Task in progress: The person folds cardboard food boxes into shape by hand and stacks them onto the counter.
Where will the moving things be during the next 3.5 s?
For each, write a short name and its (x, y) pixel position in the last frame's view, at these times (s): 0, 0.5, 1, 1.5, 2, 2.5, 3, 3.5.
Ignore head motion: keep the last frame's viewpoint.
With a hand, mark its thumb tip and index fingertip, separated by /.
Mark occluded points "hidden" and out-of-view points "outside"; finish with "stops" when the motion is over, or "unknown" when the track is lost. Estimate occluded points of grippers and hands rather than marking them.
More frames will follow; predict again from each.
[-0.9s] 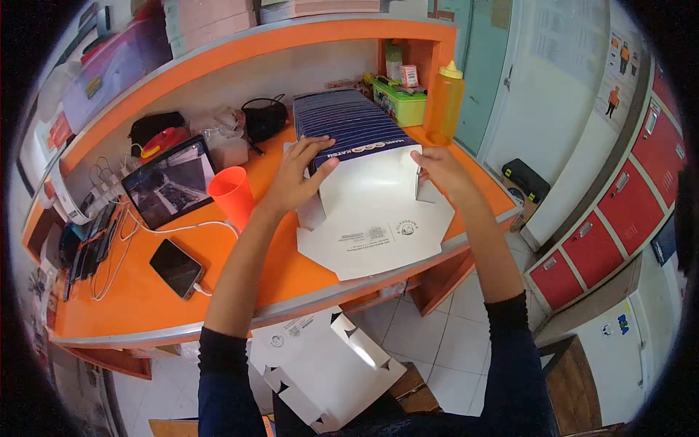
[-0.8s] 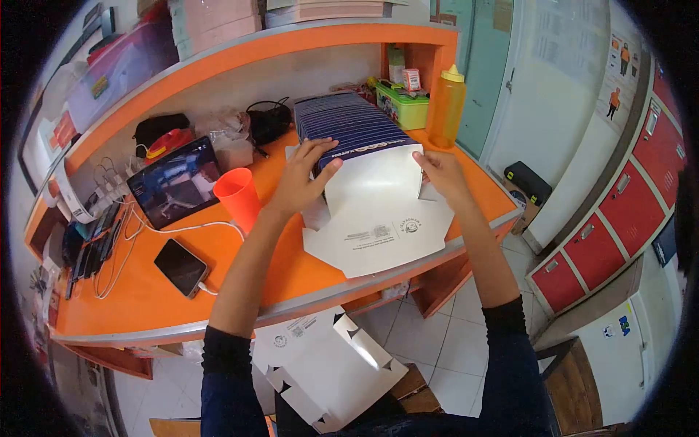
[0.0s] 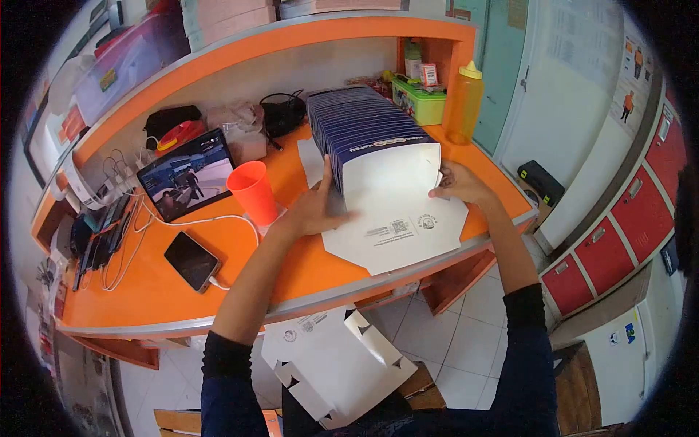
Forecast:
folded navy and white cardboard food box: (393, 199) (392, 192) (388, 187) stops
navy and white cardboard box blank: (336, 366) (336, 366) (336, 366) (336, 366) (319, 379) (276, 406) outside (243, 411)
left hand: (357, 217)/(321, 155) (353, 210)/(316, 153) (347, 164)/(336, 139) (364, 356)/(362, 328) (315, 426)/(318, 388) (290, 406)/(318, 401) outside outside/(294, 420)
right hand: (429, 195)/(426, 168) (421, 187)/(425, 157) (427, 134)/(417, 125) (415, 299)/(421, 283) (366, 381)/(373, 361) outside/(312, 421) outside outside/(282, 421)

